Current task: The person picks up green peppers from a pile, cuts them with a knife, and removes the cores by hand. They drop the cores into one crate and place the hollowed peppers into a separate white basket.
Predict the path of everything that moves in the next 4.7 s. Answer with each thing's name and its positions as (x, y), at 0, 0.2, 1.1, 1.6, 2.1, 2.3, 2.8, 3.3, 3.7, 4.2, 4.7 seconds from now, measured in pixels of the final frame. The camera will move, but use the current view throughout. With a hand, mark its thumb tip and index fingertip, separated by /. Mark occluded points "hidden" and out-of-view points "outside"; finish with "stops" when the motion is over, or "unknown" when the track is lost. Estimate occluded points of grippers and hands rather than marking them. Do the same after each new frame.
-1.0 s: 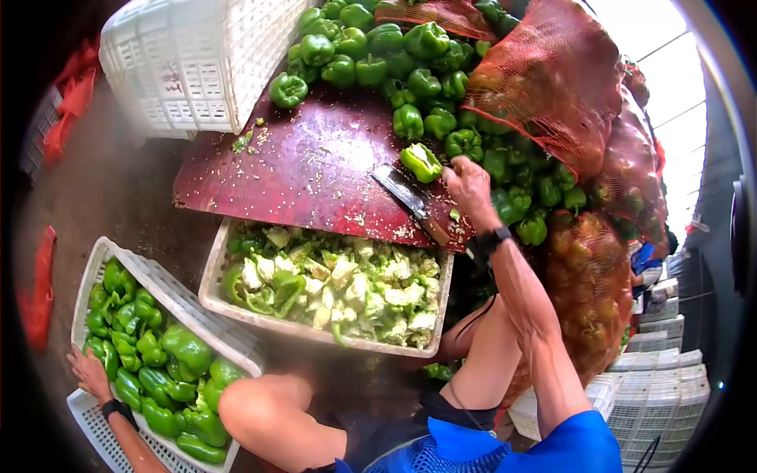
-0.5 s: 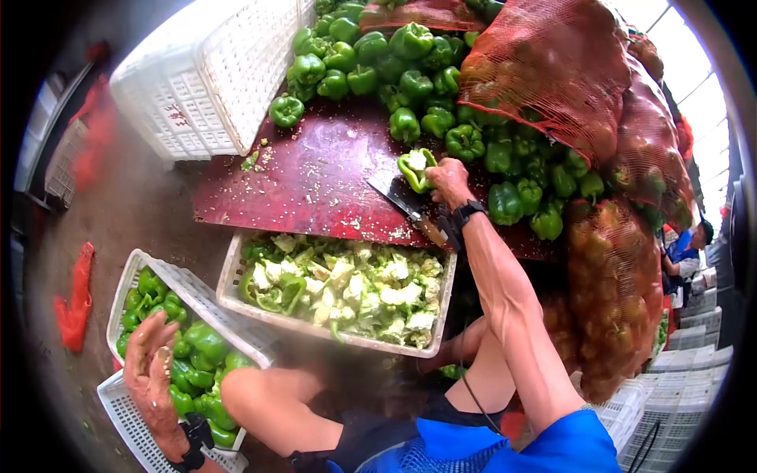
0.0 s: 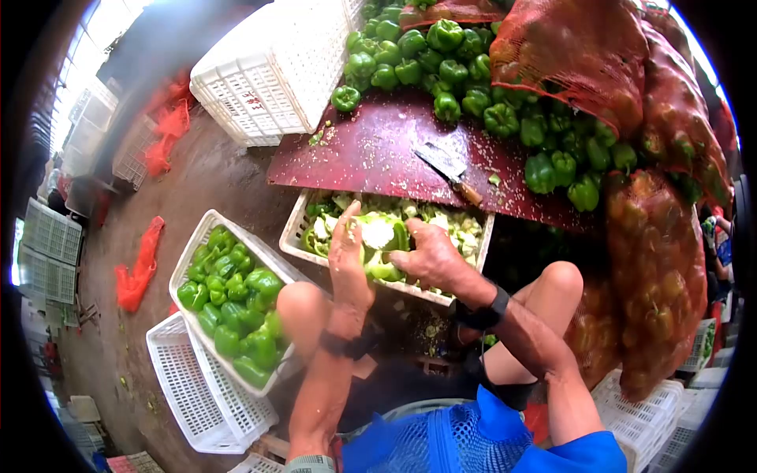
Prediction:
cut green pepper: (382, 242) (386, 276) (414, 287) (410, 260) (505, 185) (493, 171) (221, 249) hidden hidden hidden hidden
whole green pepper: (539, 173) (539, 173) (539, 173) (539, 173) (539, 173) (539, 173) (539, 173) (539, 173) (539, 173) (490, 147) (433, 170)
left hand: (359, 223)/(360, 202) (367, 236)/(383, 230) (404, 279)/(416, 248) (389, 241)/(404, 227) (424, 256)/(425, 249) (411, 248)/(407, 234) (204, 253)/(198, 240) (200, 267)/(197, 267) (194, 253)/(195, 249) (334, 163)/(338, 156) (410, 184)/(401, 166)
right hand: (398, 247)/(401, 228) (404, 266)/(390, 240) (447, 247)/(436, 235) (416, 269)/(422, 237) (498, 190)/(503, 174) (483, 181)/(487, 158) (274, 250)/(270, 221) (420, 219)/(422, 212) (549, 164)/(562, 161) (487, 147)/(498, 143) (456, 171)/(459, 169)

